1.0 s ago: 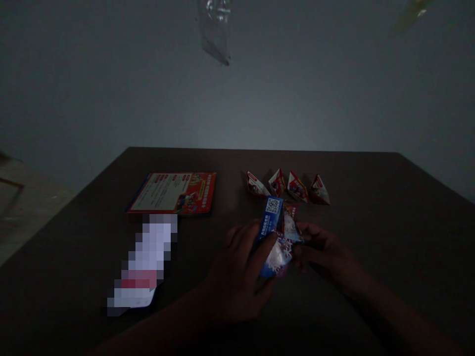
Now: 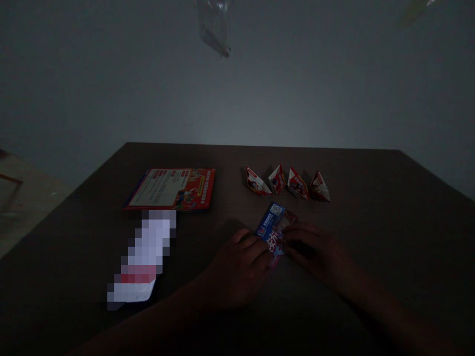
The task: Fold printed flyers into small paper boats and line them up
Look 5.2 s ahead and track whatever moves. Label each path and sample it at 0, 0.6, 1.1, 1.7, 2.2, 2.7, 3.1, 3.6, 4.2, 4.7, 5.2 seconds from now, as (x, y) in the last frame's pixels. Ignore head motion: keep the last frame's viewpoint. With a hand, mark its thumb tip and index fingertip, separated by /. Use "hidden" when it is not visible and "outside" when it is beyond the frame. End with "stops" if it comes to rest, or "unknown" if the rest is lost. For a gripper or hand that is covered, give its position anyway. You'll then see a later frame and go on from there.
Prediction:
left hand: (272, 268)/(275, 263) (271, 268)/(270, 263) (270, 270)/(268, 265) (270, 271)/(267, 254) (273, 268)/(267, 252) (264, 258)/(264, 256) (267, 257)/(267, 255) (264, 255)/(260, 250) (260, 266)/(264, 258) (268, 273)/(268, 263) (268, 275)/(270, 251)
right hand: (289, 248)/(282, 245) (282, 253)/(272, 251) (280, 255)/(273, 254) (280, 255)/(272, 253) (279, 255)/(271, 253) (278, 255)/(272, 256) (278, 256)/(269, 257) (276, 255)/(270, 258) (278, 255)/(270, 257) (277, 255)/(270, 254) (276, 254)/(267, 251)

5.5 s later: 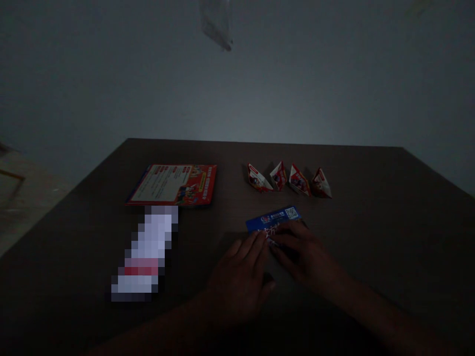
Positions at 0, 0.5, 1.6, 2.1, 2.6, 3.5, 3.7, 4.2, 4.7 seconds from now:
folded blue and red printed flyer: (272, 228) (271, 228) (269, 226) (276, 214) (262, 224) (258, 229) (258, 226) (258, 225) (274, 214)
left hand: (276, 283)/(271, 243) (275, 272)/(266, 243) (266, 253)/(270, 235) (255, 232)/(246, 235) (272, 239)/(273, 243) (279, 247)/(269, 246) (277, 246)/(269, 245) (277, 247)/(269, 243) (267, 235)/(264, 237)
right hand: (278, 249)/(267, 244) (305, 234)/(293, 227) (288, 225)/(287, 213) (300, 220)/(307, 203) (286, 232)/(288, 218) (276, 244)/(270, 240) (276, 240)/(271, 245) (279, 239)/(272, 244) (276, 240)/(279, 250)

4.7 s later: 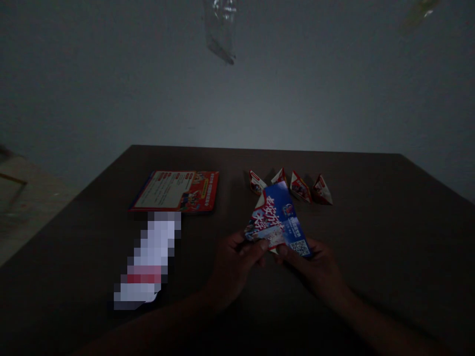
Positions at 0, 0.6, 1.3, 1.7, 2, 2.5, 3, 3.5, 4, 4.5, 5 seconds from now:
folded blue and red printed flyer: (276, 222) (283, 247) (291, 239) (288, 247) (288, 246) (291, 255) (287, 245) (274, 241) (271, 245) (270, 248) (268, 248)
left hand: (270, 243)/(267, 246) (262, 234)/(268, 237) (258, 250)/(267, 239) (270, 262)/(272, 247) (268, 262)/(272, 250) (276, 275)/(282, 258) (270, 264)/(279, 253) (255, 256)/(270, 247) (261, 259)/(266, 260) (262, 259)/(265, 260) (261, 258)/(265, 248)
right hand: (279, 248)/(282, 258) (305, 239)/(303, 215) (308, 248)/(306, 233) (306, 263)/(305, 245) (310, 264)/(305, 249) (318, 270)/(311, 257) (313, 265)/(307, 252) (295, 258)/(279, 251) (290, 264)/(278, 266) (280, 258)/(276, 259) (278, 256)/(276, 250)

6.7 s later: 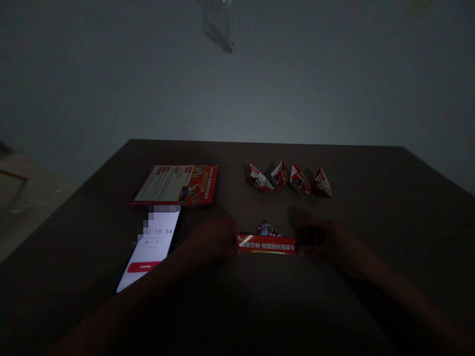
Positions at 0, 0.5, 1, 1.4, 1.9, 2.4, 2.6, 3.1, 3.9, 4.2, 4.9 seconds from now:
folded blue and red printed flyer: (266, 240) (275, 234) (281, 237) (293, 236) (288, 220) (294, 215) (306, 223) (305, 228) (300, 230) (298, 232) (275, 255)
left hand: (235, 250)/(236, 245) (256, 246)/(256, 247) (263, 244)/(265, 242) (274, 257)/(279, 254) (266, 239)/(261, 236) (270, 242)/(265, 226) (278, 250)/(274, 232) (280, 251)/(286, 275) (279, 256)/(280, 277) (280, 253)/(285, 276) (265, 232)/(269, 250)
right hand: (301, 249)/(295, 230) (292, 246)/(285, 216) (300, 237)/(296, 229) (313, 242)/(303, 240) (298, 247)/(290, 241) (280, 254)/(275, 255) (281, 251)/(273, 262) (286, 254)/(289, 282) (289, 256)/(286, 274) (285, 261)/(285, 279) (282, 295)/(277, 295)

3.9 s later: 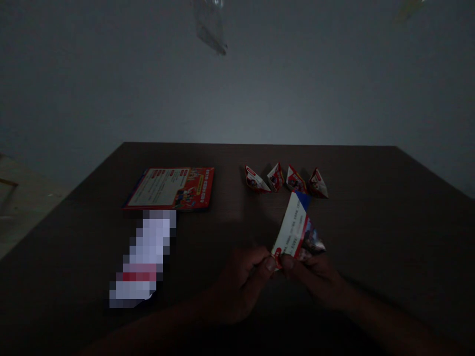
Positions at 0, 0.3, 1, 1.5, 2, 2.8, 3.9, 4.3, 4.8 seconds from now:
folded blue and red printed flyer: (297, 234) (295, 237) (273, 260) (282, 285) (282, 290) (280, 307) (268, 265) (275, 249) (272, 256)
left hand: (276, 261)/(278, 284) (277, 259)/(282, 282) (261, 237)/(267, 255) (279, 262)/(278, 280) (280, 267)/(276, 287) (281, 266)/(273, 287) (260, 237)/(265, 254) (265, 246)/(272, 253) (270, 251)/(273, 234)
right hand: (286, 262)/(284, 280) (283, 267)/(283, 286) (279, 302)/(275, 303) (291, 243)/(291, 262) (285, 251)/(292, 272) (278, 258)/(291, 278) (281, 256)/(278, 264) (286, 240)/(282, 246) (281, 243)/(273, 246)

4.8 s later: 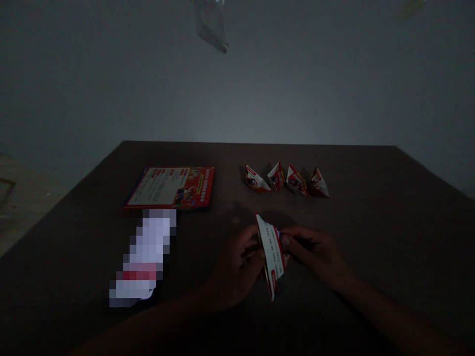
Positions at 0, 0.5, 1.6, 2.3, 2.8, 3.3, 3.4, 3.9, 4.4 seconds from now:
folded blue and red printed flyer: (273, 254) (264, 252) (277, 254) (296, 251) (292, 246) (285, 234) (285, 234) (280, 233) (276, 235)
left hand: (270, 249)/(273, 233) (263, 245)/(266, 228) (268, 256)/(275, 234) (281, 268)/(277, 237) (276, 255)/(274, 245) (268, 242)/(270, 245) (267, 241)/(268, 245) (266, 239)/(265, 244) (264, 239)/(263, 245)
right hand: (282, 242)/(274, 244) (281, 249)/(273, 232) (285, 247)/(277, 234) (287, 253)/(289, 230) (292, 250)/(284, 235) (325, 256)/(296, 220) (315, 258)/(297, 221) (306, 237)/(293, 229) (298, 233)/(292, 242)

